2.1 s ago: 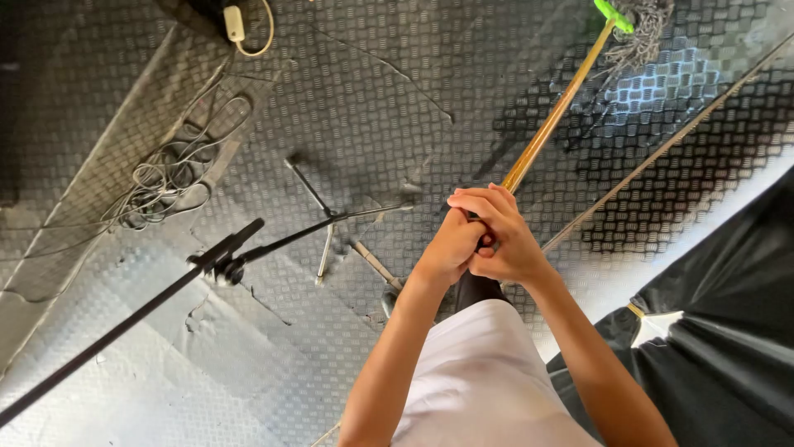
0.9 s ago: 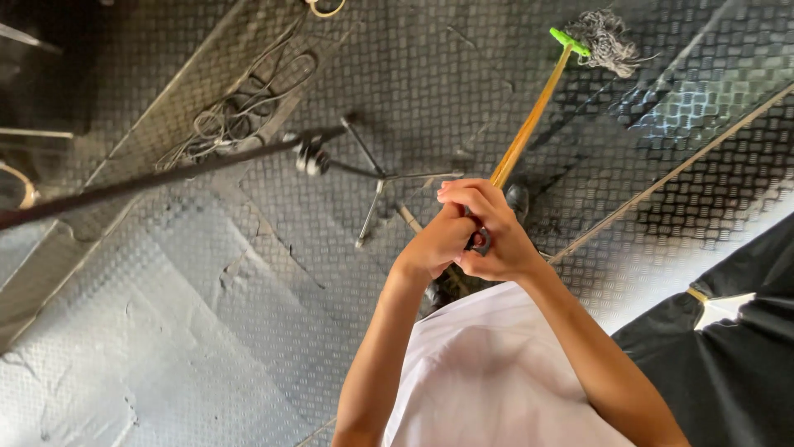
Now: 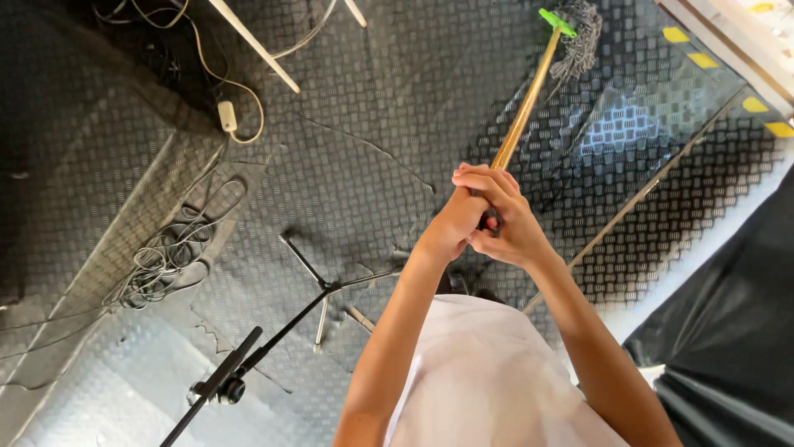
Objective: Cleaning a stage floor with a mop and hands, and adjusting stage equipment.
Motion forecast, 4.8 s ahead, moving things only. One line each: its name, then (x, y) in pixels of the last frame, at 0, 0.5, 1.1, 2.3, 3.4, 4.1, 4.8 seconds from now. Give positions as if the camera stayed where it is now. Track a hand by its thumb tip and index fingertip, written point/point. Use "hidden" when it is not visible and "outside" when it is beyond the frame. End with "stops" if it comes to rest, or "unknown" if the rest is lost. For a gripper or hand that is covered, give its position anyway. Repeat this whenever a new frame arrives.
mop with yellow handle and green head: (533, 89) (519, 124) (501, 348) (363, 377) (386, 223) (304, 350) (411, 48)
left hand: (487, 206)/(502, 186) (472, 226)/(476, 197) (501, 409)/(502, 386) (363, 446)/(370, 430) (379, 316)/(384, 299) (327, 430)/(331, 409) (432, 193)/(441, 174)
right hand: (470, 231)/(457, 182) (460, 259)/(435, 211) outside outside (353, 355)/(325, 328) outside (417, 210)/(397, 171)

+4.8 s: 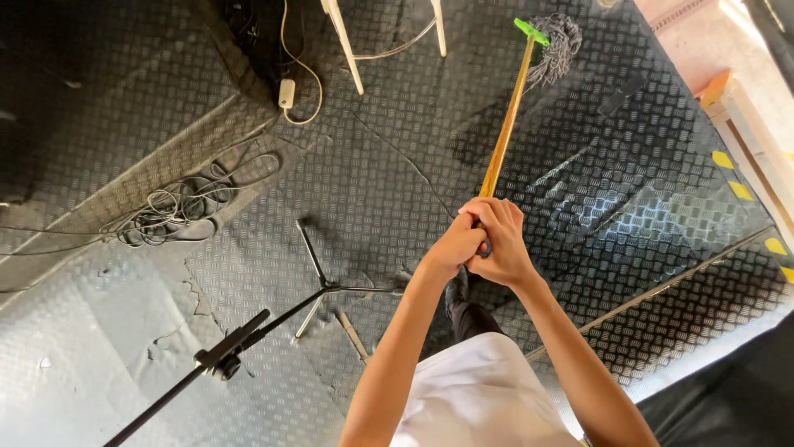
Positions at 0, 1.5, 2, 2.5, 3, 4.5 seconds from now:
mop with yellow handle and green head: (514, 106) (404, 327) (522, 119) (530, 101) (470, 261) outside
left hand: (482, 238)/(495, 223) (384, 421)/(397, 400) (490, 248)/(508, 226) (481, 231)/(490, 206) (421, 362)/(435, 334) (523, 25)/(529, 23)
right hand: (471, 251)/(466, 211) outside/(344, 436) (479, 264)/(470, 224) (471, 240)/(462, 206) (399, 384)/(396, 358) outside

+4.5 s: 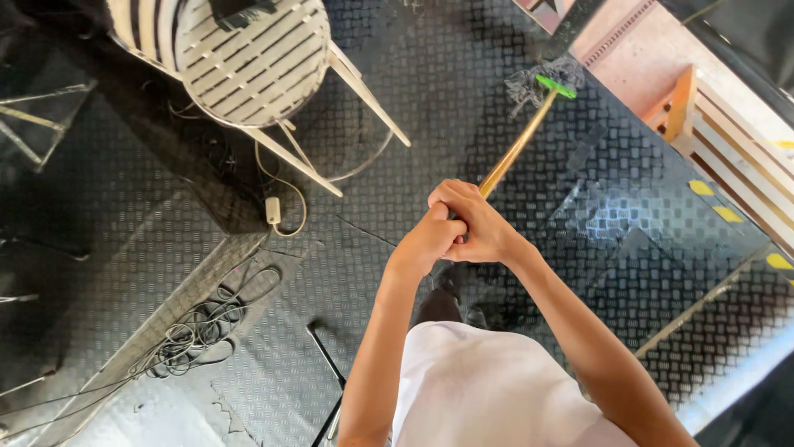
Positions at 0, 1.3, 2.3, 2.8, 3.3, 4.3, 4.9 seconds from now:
mop with yellow handle and green head: (524, 138) (560, 295) outside outside outside outside (334, 319)
left hand: (459, 232)/(466, 215) (536, 371)/(509, 346) outside outside outside outside outside
right hand: (439, 248)/(438, 214) (533, 421)/(502, 388) outside outside outside outside outside

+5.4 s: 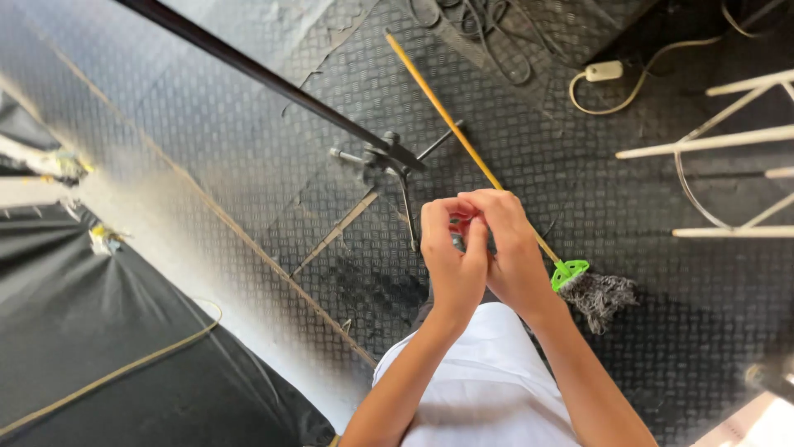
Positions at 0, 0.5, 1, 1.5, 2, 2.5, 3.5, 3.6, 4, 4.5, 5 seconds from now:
white slatted bar stool: (738, 161) (738, 161) (738, 161) (738, 161) (738, 161) (738, 161) outside outside outside outside outside
left hand: (477, 217)/(470, 211) (765, 285)/(771, 272) outside outside outside outside outside outside outside outside outside
right hand: (466, 229)/(465, 200) (714, 294)/(791, 255) outside outside outside outside outside outside outside outside outside

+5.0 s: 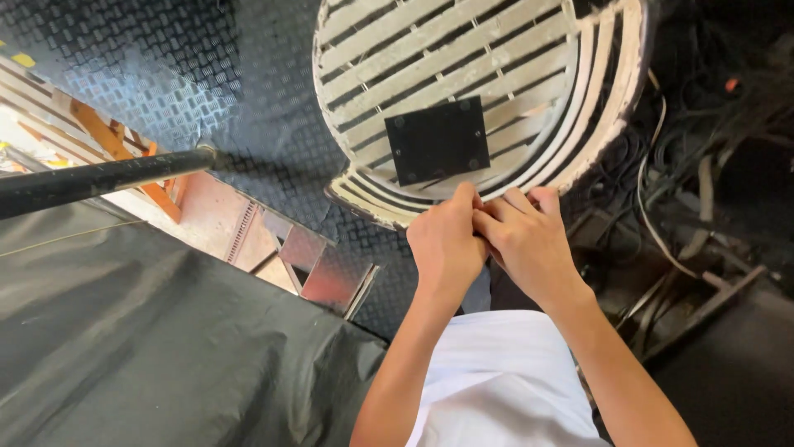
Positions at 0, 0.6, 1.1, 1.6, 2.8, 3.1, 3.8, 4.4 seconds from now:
white slatted bar stool: (444, 77) (490, 205) (549, 284) (582, 293) (574, 303) stops
small flat black box: (437, 140) (437, 140) (437, 140) (437, 140) (473, 270) (520, 325) outside hidden
left hand: (477, 223)/(474, 209) (541, 326)/(540, 321) (569, 405)/(569, 398) (581, 438)/(596, 411) (536, 352)/(552, 304) outside outside outside
right hand: (486, 231)/(476, 223) (550, 331)/(541, 326) (577, 426)/(569, 418) outside (547, 334)/(571, 328) outside outside outside

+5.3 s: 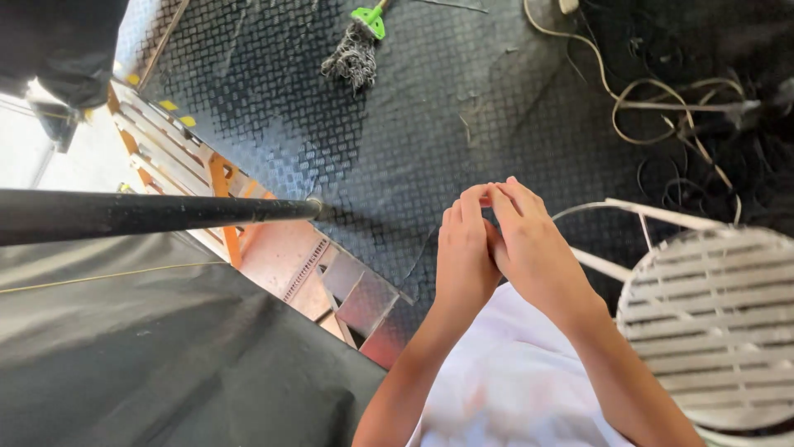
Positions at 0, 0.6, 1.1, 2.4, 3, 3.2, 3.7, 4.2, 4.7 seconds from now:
left hand: (494, 230)/(491, 190) outside outside outside outside outside outside outside outside
right hand: (493, 234)/(486, 194) outside outside outside outside outside outside outside outside

